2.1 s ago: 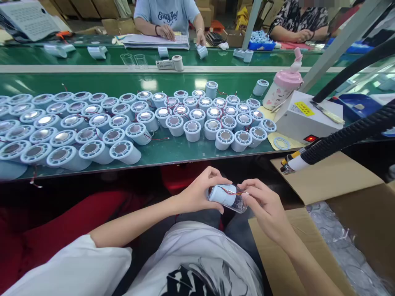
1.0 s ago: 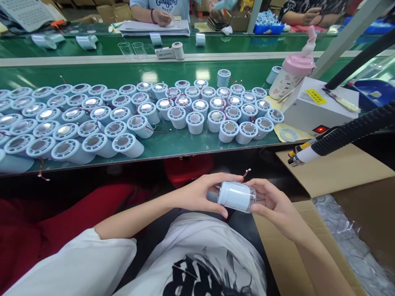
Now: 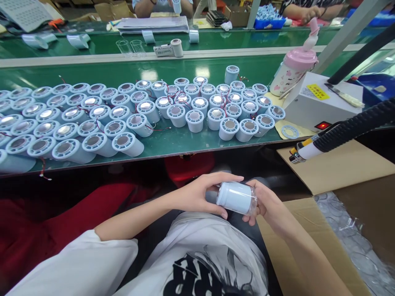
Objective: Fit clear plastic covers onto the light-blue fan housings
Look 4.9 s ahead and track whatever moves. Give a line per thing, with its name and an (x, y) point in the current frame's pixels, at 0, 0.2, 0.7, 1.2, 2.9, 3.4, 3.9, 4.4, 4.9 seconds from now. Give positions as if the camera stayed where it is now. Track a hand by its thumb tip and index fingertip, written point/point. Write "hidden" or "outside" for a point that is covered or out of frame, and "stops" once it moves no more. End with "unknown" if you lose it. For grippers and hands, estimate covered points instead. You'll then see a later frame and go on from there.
light-blue fan housing: (235, 197) (234, 199) (236, 199) (236, 197) (202, 67) stops
clear plastic cover: (243, 199) (243, 200) (243, 201) (243, 199) (203, 71) stops
light-blue fan housing: hidden hidden (156, 124) (156, 124) (156, 124) (158, 126) (174, 129) (220, 190) (230, 186)
clear plastic cover: hidden hidden hidden hidden hidden hidden (350, 226) (241, 176) (240, 191)
left hand: (230, 222)/(244, 180) (228, 223)/(246, 182) (232, 222)/(245, 184) (233, 218)/(243, 178) (164, 106)/(148, 111) (167, 130)/(159, 123) (179, 132)/(172, 118) (232, 182)/(232, 184) (233, 206)/(241, 176)
right hand: (253, 186)/(245, 192) (253, 183)/(243, 194) (250, 181)/(236, 210) (244, 215)/(242, 186) unknown

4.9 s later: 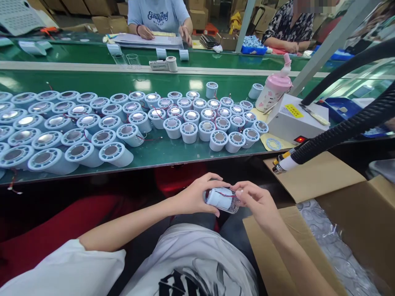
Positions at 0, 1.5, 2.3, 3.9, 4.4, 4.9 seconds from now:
light-blue fan housing: (220, 198) (229, 205) (228, 204) (179, 73) (192, 84) (192, 84)
clear plastic cover: (230, 202) (237, 207) (235, 207) (180, 78) (192, 88) (192, 88)
light-blue fan housing: hidden hidden (153, 140) (153, 140) (150, 135) (166, 174)
left hand: (223, 219)/(231, 188) (222, 228)/(237, 191) (227, 216)/(234, 187) (182, 78)/(178, 80) (163, 141)/(148, 132) (164, 155)/(175, 169)
right hand: (236, 190)/(241, 207) (243, 191)/(235, 199) (242, 216)/(237, 199) unknown

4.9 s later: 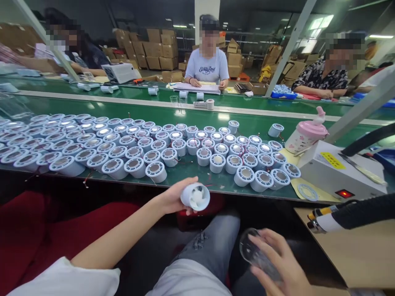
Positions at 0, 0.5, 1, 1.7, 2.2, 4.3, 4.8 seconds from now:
light-blue fan housing: (196, 197) (235, 225) (243, 231) (248, 240) (251, 242) hidden (231, 121)
clear plastic cover: hidden (246, 233) (251, 235) (257, 243) (259, 246) hidden (231, 124)
left hand: (199, 179)/(204, 193) (242, 245)/(246, 219) (242, 250)/(249, 218) (242, 267)/(258, 224) (242, 268)/(259, 227) unknown

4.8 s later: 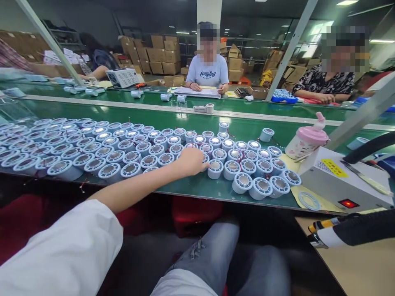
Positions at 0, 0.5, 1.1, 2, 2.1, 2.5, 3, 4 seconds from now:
light-blue fan housing: (202, 160) (201, 162) (210, 188) (240, 245) (243, 247) (246, 249) (249, 256) (269, 240)
clear plastic cover: hidden (332, 276) (255, 260) (249, 254) (251, 254) (256, 255) (259, 264) (277, 252)
left hand: (213, 164)/(198, 163) (215, 163)/(205, 152) (206, 174)/(215, 182) (240, 273)/(253, 235) (241, 273)/(254, 233) (242, 274)/(256, 230) (240, 283)/(260, 238) (267, 252)/(274, 219)

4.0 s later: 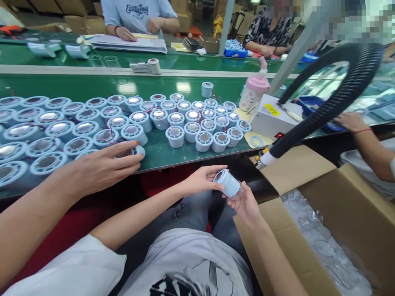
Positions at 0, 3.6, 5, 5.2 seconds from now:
light-blue fan housing: (228, 183) (209, 91) stops
clear plastic cover: (233, 188) (209, 94) stops
light-blue fan housing: (133, 153) (176, 152) (220, 196) (222, 198)
left hand: (226, 191)/(230, 166) (172, 146)/(181, 148) (222, 211)/(225, 184) (222, 217)/(228, 184)

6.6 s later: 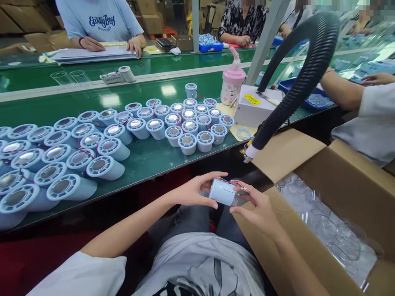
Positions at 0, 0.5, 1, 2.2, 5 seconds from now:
light-blue fan housing: (222, 192) (225, 207) (224, 210) (225, 209) (186, 94)
clear plastic cover: (235, 195) (235, 209) (234, 212) (232, 210) (186, 97)
left hand: (218, 210)/(228, 176) (216, 231)/(229, 193) (212, 239)/(227, 196) (210, 230)/(220, 188) unknown
right hand: (230, 209)/(233, 187) (233, 220)/(233, 197) (234, 200)/(229, 206) (228, 224)/(221, 200) unknown

